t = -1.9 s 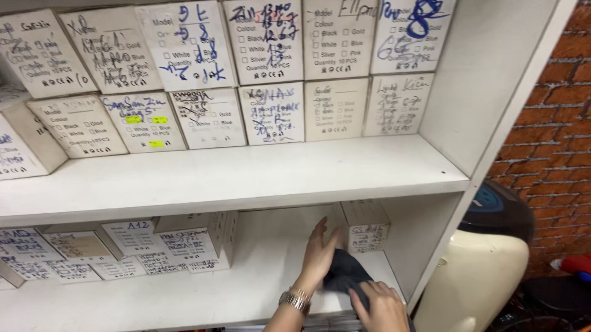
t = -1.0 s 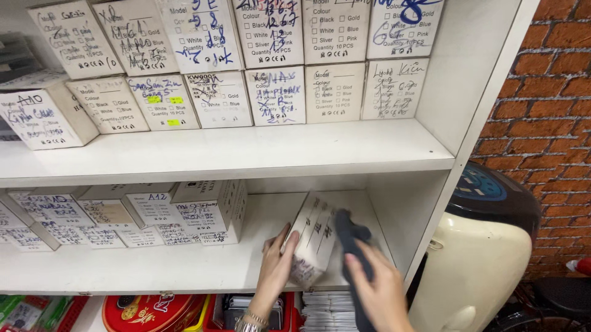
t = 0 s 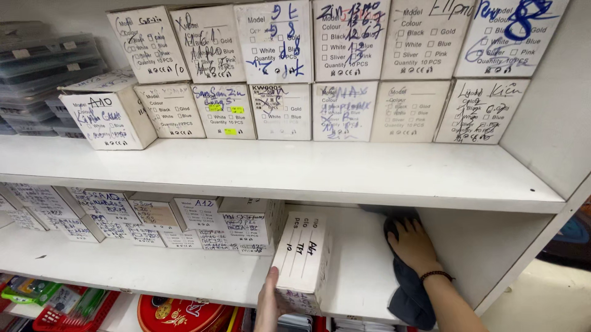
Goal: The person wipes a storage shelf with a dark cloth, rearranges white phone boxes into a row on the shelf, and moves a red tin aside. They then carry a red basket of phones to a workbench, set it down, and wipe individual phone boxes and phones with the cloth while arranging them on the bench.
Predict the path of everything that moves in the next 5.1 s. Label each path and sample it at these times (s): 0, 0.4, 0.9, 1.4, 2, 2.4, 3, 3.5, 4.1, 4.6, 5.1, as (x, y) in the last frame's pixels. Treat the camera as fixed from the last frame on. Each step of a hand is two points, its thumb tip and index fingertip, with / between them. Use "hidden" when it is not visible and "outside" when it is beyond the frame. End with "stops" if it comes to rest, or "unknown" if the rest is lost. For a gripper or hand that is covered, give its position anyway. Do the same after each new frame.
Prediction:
dark cloth: (406, 272) (347, 304) (362, 264) (396, 291) outside stops
white box marked Abt TFT: (303, 261) (300, 251) (293, 268) (281, 275) (341, 261) (410, 232) (415, 250) stops
white box with black and blue scribbles: (247, 223) (247, 223) (247, 223) (247, 223) (247, 223) (247, 223) (247, 223) (262, 213) (413, 228) (434, 218) (433, 217)
left hand: (270, 264)/(275, 275) (262, 260)/(277, 262) (260, 271)/(279, 274) (250, 275)/(273, 277) (320, 260)/(314, 254) (396, 233)/(381, 219) (326, 251)/(299, 231) (235, 217)/(246, 213) (395, 203)/(375, 198) (401, 193)/(401, 192) (249, 243)/(233, 233)
right hand: (385, 230)/(392, 216) (298, 295)/(309, 258) (337, 267)/(347, 248) (367, 295)/(378, 280) (397, 311)/(387, 311) (408, 268)/(427, 239) (358, 241)/(363, 225) (280, 194)/(283, 193) (413, 245)/(451, 219) (415, 250)/(435, 218) (317, 248)/(317, 231)

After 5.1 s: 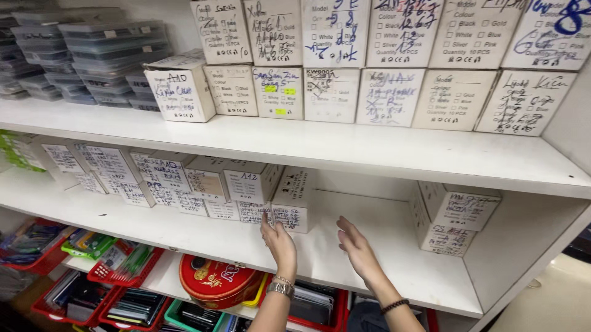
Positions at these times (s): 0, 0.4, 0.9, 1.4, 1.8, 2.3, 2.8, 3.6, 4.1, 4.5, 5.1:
white box with blue writing ending in 56: (293, 205) (309, 197) (324, 203) (400, 223) (401, 230) stops
white box marked A12: (248, 183) (248, 183) (248, 183) (248, 183) (248, 183) (250, 183) (264, 185) (422, 208) (414, 203) stops
white box with dense handwriting: (254, 213) (254, 213) (254, 213) (254, 213) (254, 213) (254, 213) (254, 213) (254, 213) (254, 213) (263, 197) (327, 213)
left hand: (278, 221)/(263, 211) (317, 225)/(307, 209) (330, 208)/(309, 199) (393, 229)/(375, 205) (360, 225)/(339, 203) (232, 188)/(239, 187) (248, 165)/(259, 165) (399, 189)/(385, 184) (288, 213)/(267, 209) (251, 209)/(244, 202) (321, 227)/(310, 206)
right hand: (341, 232)/(342, 217) (324, 224)/(331, 213) (361, 191)/(371, 190) (414, 246)/(426, 238) (395, 240)/(393, 231) (283, 192)/(289, 178) (277, 185)/(289, 172) (410, 229)/(432, 210) (348, 229)/(346, 219) (292, 202)/(296, 200) (346, 225)/(359, 224)

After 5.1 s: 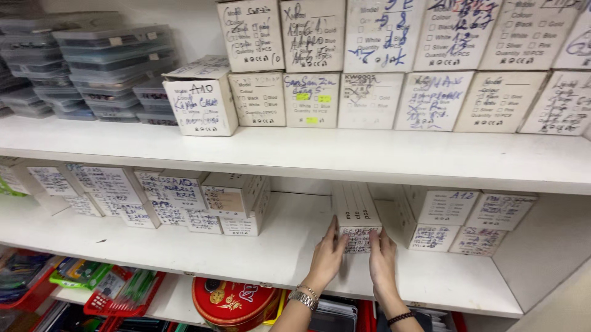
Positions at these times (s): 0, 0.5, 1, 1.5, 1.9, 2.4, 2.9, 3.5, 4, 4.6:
white box with dense handwriting: (356, 221) (393, 219) (389, 228) stops
white box with tan label: (230, 196) (230, 196) (230, 196) (239, 199) (345, 203) (403, 203) stops
white box marked SS A51: (242, 223) (242, 223) (242, 223) (242, 223) (242, 223) (242, 223) (242, 223) (247, 204) (313, 214) (348, 212)
left hand: (347, 236)/(331, 214) (380, 226)/(366, 199) (230, 211)/(212, 216) (237, 193)/(207, 210) (333, 196)/(318, 186) (384, 185)/(372, 179) (270, 213)/(248, 211) (236, 221)/(234, 208) (308, 237)/(301, 213) (340, 223)/(328, 200)
right hand: (372, 231)/(382, 229) (392, 239)/(403, 229) (296, 221)/(296, 212) (261, 194)/(274, 188) (364, 192)/(369, 183) (401, 219)/(409, 197) (335, 219)/(338, 202) (273, 213)/(279, 202) (331, 236)/(349, 219) (355, 238)/(368, 221)

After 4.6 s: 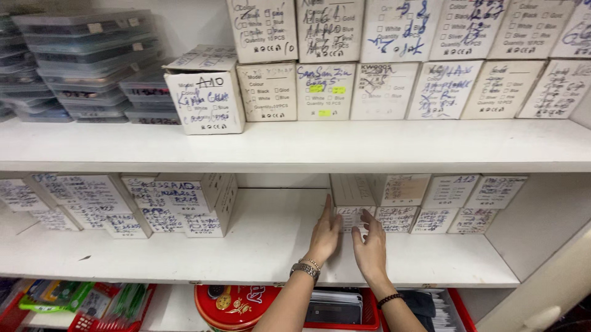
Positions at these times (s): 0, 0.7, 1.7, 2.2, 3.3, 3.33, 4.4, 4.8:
white box marked SS A51: (353, 205) (357, 218) stops
white box marked SS A10: (189, 196) (188, 192) (360, 193) stops
white box marked SSung: (205, 223) (205, 223) (205, 223) (205, 223) (314, 204) (314, 204) (315, 217) (315, 217)
white box marked SS A03: (143, 191) (143, 191) (143, 191) (143, 191) (143, 191) (143, 191) (145, 187) (176, 191)
left hand: (340, 216)/(325, 194) (178, 174)/(170, 183) (348, 204)/(336, 182) (255, 206)/(209, 203) (328, 224)/(292, 199) (324, 223)/(290, 198) (150, 151)/(160, 161) (191, 189)/(160, 209)
right hand: (354, 229)/(365, 211) (217, 192)/(224, 179) (365, 212)/(378, 193) (322, 213)/(324, 199) (336, 226)/(333, 212) (334, 226)/(331, 212) (185, 200)/(193, 183) (203, 187)/(222, 178)

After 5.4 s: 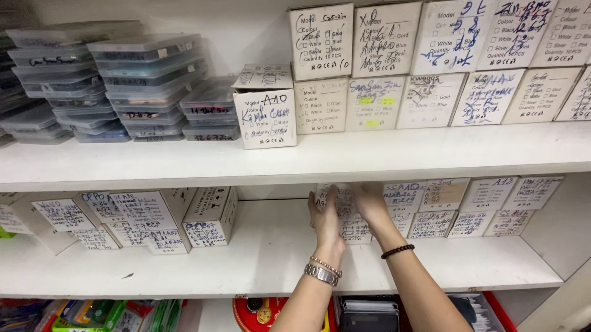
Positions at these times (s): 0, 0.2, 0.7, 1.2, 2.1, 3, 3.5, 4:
white box marked SS A03: (340, 199) (350, 200) (359, 196) stops
white box with blue model list: (209, 221) (209, 221) (209, 221) (209, 221) (217, 215) (310, 214) (307, 229) (307, 229)
left hand: (335, 189)/(311, 193) (337, 205)/(322, 199) (345, 201)/(329, 184) (282, 243)/(267, 230) (222, 231)/(209, 220) (316, 226)/(308, 204) (270, 234)/(250, 217) (154, 220)/(132, 215)
right hand: (350, 179)/(353, 180) (368, 185)/(371, 185) (360, 230)/(365, 201) (313, 238)/(312, 222) (230, 217)/(250, 206) (321, 249)/(321, 218) (280, 244)/(281, 222) (197, 228)/(209, 205)

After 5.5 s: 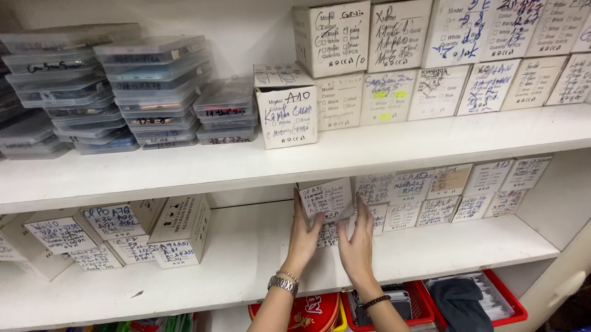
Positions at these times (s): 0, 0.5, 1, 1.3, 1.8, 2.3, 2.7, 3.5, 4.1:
white box marked SS A71: (179, 237) (179, 237) (179, 237) (179, 237) (183, 234) (265, 224) (295, 218) stops
left hand: (321, 212)/(296, 186) (323, 214)/(295, 191) (325, 229)/(294, 201) (310, 232)/(289, 202) (165, 234)/(168, 240) (260, 233)/(249, 226) (287, 218)/(274, 211) (125, 237)/(114, 237) (134, 250)/(121, 246)
right hand: (336, 222)/(356, 198) (335, 229)/(355, 206) (334, 240)/(345, 217) (319, 234)/(329, 211) (208, 245)/(222, 230) (277, 242)/(295, 229) (307, 242)/(311, 237) (185, 236)/(187, 230) (162, 240)/(176, 219)

